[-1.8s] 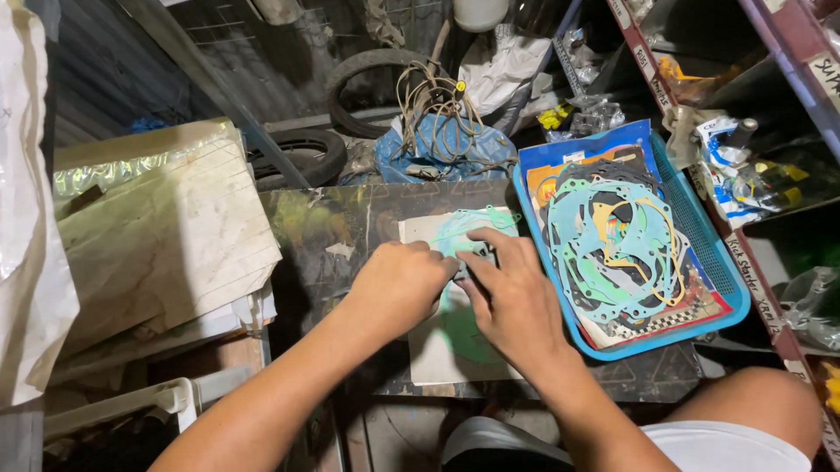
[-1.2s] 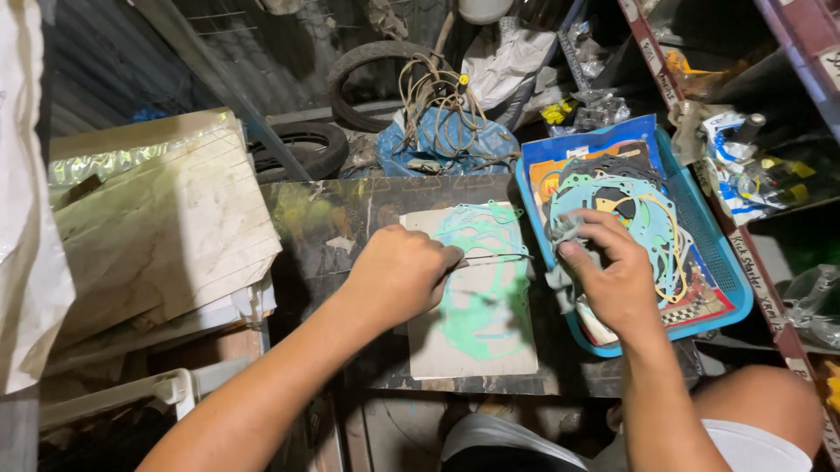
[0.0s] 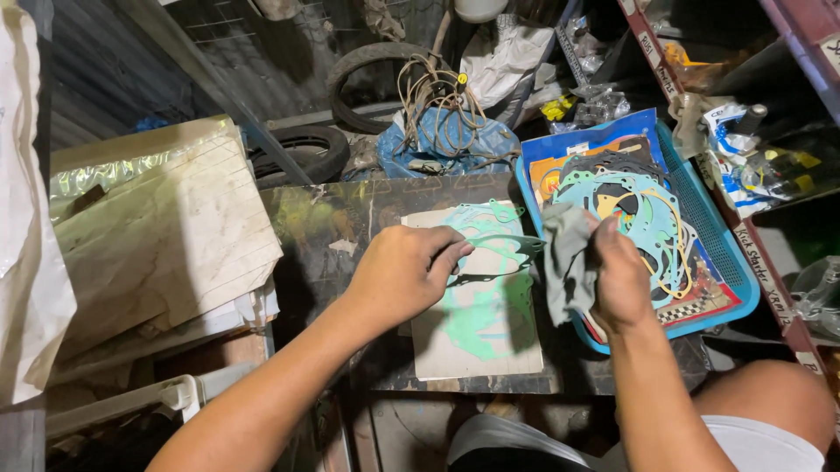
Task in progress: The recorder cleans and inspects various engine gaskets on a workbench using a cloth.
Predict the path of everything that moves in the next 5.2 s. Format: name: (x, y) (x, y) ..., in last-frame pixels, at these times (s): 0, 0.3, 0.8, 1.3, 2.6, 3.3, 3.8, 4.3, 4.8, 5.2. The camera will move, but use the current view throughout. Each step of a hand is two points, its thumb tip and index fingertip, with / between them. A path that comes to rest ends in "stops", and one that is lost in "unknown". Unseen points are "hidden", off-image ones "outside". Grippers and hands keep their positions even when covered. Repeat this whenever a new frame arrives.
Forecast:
grey cloth rag: (568, 258) (535, 263) (553, 238) (491, 240) (505, 259) (510, 264) (477, 278) (523, 245) (496, 267) (521, 254)
blue-green engine gasket: (496, 254) (492, 263) (483, 246) (477, 271) (469, 241) (474, 248) (464, 276) (478, 249) (458, 261) (473, 269)
left hand: (460, 247)/(461, 251) (462, 259)/(461, 263) (463, 252)/(466, 255) (468, 268)/(475, 267) (444, 215)/(449, 236) (441, 218)/(440, 241) (464, 263)/(457, 261) (452, 244)/(448, 242) (447, 230)/(443, 236) (445, 244)/(440, 237)
right hand: (608, 214)/(547, 212) (518, 254)/(510, 257) (557, 254)/(555, 208) (497, 263)/(510, 193) (505, 255)/(506, 251) (517, 253)/(512, 228) (491, 270)/(478, 256) (542, 223)/(523, 208) (491, 264)/(486, 253) (515, 256)/(511, 252)

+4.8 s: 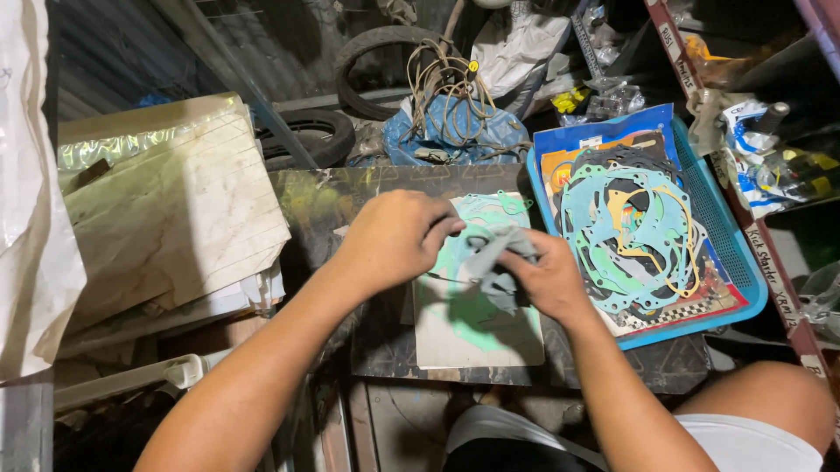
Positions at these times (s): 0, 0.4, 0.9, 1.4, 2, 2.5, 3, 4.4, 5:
grey cloth rag: (500, 262) (525, 250) (564, 250) (528, 274) (525, 234) (509, 262) (528, 244) (519, 237) (518, 243)
blue-green engine gasket: (462, 256) (475, 264) (485, 247) (508, 209) (524, 220) (544, 236) (545, 230) (522, 226) (495, 248)
left hand: (452, 224)/(447, 230) (450, 238)/(444, 230) (452, 221)/(452, 226) (449, 201)/(452, 201) (477, 229)/(477, 228) (485, 244)/(492, 237) (485, 251)/(493, 241) (473, 244)/(479, 237) (480, 260)/(474, 265)
right hand: (495, 260)/(490, 248) (519, 252)/(515, 247) (565, 257)/(575, 226) (540, 262)/(503, 227) (496, 255)/(541, 204) (505, 261)/(503, 227) (506, 263)/(516, 243) (528, 238)/(520, 228) (538, 234)/(529, 220)

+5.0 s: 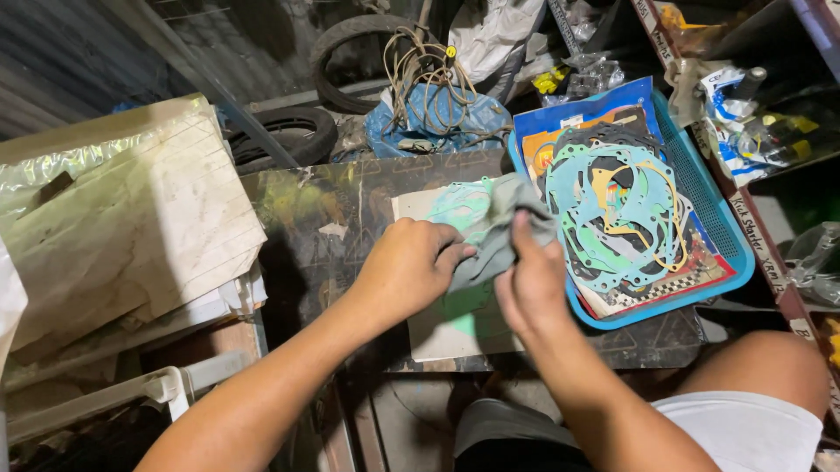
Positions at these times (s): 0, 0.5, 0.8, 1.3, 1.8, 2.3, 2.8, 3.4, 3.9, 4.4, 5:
grey cloth rag: (501, 231) (502, 269) (570, 212) (505, 241) (547, 253) (597, 269) (711, 239) (510, 282) (480, 309) (511, 261) (486, 236)
blue-green engine gasket: (483, 236) (479, 227) (484, 234) (465, 256) (475, 231) (507, 244) (587, 203) (585, 195) stops
mint green engine gasket: (475, 275) (475, 275) (475, 275) (475, 275) (475, 275) (475, 275) (475, 275) (475, 275) (475, 245) (483, 255) (472, 261)
left hand: (462, 250)/(456, 256) (450, 237)/(445, 242) (439, 245)/(436, 249) (454, 251)/(454, 247) (445, 219)/(452, 226) (552, 241)/(564, 235) (584, 263)/(592, 248) (425, 298)/(423, 289) (443, 301)/(431, 292) (454, 268)/(457, 267) (464, 253)/(459, 267)
right hand: (521, 220)/(512, 206) (511, 252)/(516, 237) (559, 231)/(570, 210) (494, 255)/(494, 256) (533, 252)/(535, 241) (578, 240)/(585, 233) (700, 220)/(706, 219) (494, 277)/(516, 258) (464, 310)/(474, 289) (516, 243)/(524, 228) (480, 245)/(478, 213)

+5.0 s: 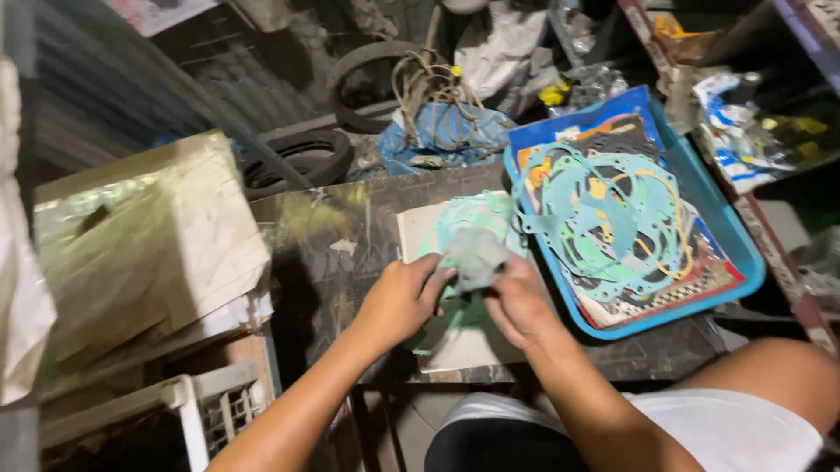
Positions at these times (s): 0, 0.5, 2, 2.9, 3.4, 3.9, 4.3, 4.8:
grey cloth rag: (475, 258) (486, 257) (499, 265) (494, 262) (487, 253) (510, 274) (472, 265) (498, 251)
mint green engine gasket: (459, 282) (460, 274) (466, 292) (462, 303) (468, 281) (454, 268) (450, 278) (455, 289)
left hand: (450, 274)/(448, 287) (443, 280)/(430, 295) (461, 282)/(441, 304) (464, 287)/(445, 305) (459, 288)/(449, 300) (427, 246)/(429, 255) (430, 261)/(435, 262) (424, 256)/(434, 263)
right hand: (469, 267)/(468, 237) (483, 255)/(479, 231) (486, 277)/(489, 251) (476, 280)/(480, 252) (481, 268)/(478, 256) (529, 264)/(526, 251) (470, 267)/(465, 260) (492, 267)/(494, 249)

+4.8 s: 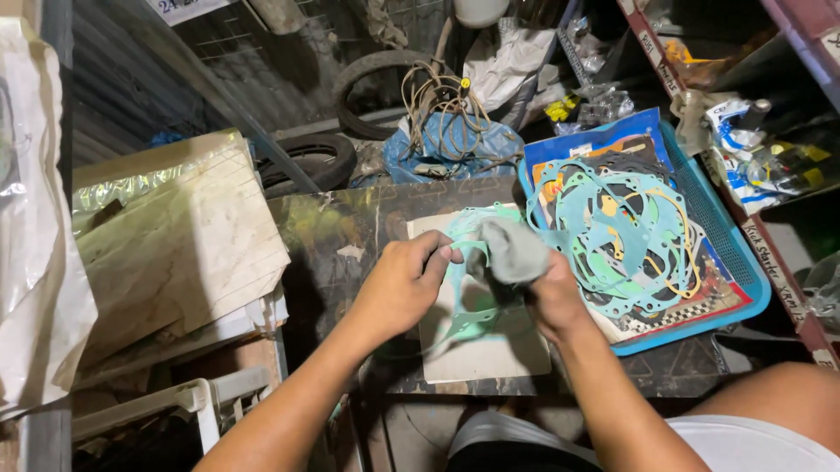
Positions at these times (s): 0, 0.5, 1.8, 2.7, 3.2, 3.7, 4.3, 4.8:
grey cloth rag: (513, 250) (498, 267) (494, 282) (494, 277) (538, 254) (522, 254) (489, 276) (496, 280)
mint green engine gasket: (472, 288) (476, 290) (462, 258) (468, 276) (487, 270) (492, 238) (490, 241) (501, 237)
left hand: (445, 254)/(453, 262) (451, 259)/(460, 268) (403, 214)/(415, 227) (448, 262)/(454, 264) (449, 257)/(455, 252) (430, 237)/(441, 238) (455, 250)/(442, 269) (467, 260)/(458, 281)
right hand: (507, 267)/(508, 248) (505, 261)/(502, 270) (503, 281)/(505, 274) (498, 283)/(490, 279) (544, 266)/(533, 247) (572, 247)/(524, 226) (480, 261)/(490, 240) (494, 257)/(506, 231)

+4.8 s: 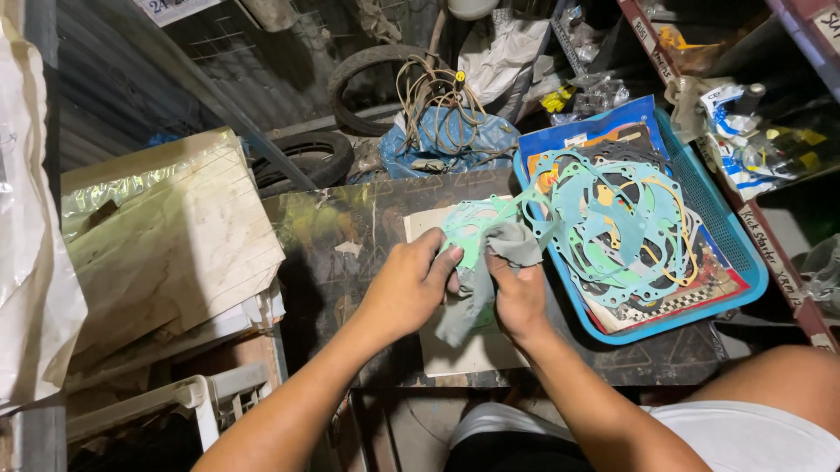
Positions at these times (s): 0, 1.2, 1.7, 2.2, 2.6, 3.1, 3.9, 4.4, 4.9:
grey cloth rag: (488, 273) (498, 284) (540, 235) (497, 252) (555, 222) (560, 247) (498, 276) (552, 272) (521, 278)
mint green engine gasket: (492, 229) (481, 238) (462, 247) (471, 269) (477, 265) (458, 265) (480, 303) (483, 257) (486, 278)
left hand: (457, 253)/(449, 274) (441, 257)/(452, 245) (430, 258)/(434, 249) (436, 265)/(445, 258) (433, 262)/(443, 254) (405, 253)/(412, 245) (468, 282)/(472, 280) (422, 227)/(419, 235) (469, 269)/(466, 265)
right hand: (486, 250)/(498, 224) (513, 239)/(533, 219) (552, 244)/(556, 213) (507, 263)/(500, 254) (559, 227)/(554, 236) (574, 235)/(569, 230) (492, 287)/(499, 293) (565, 261)/(570, 270) (542, 289)/(538, 286)

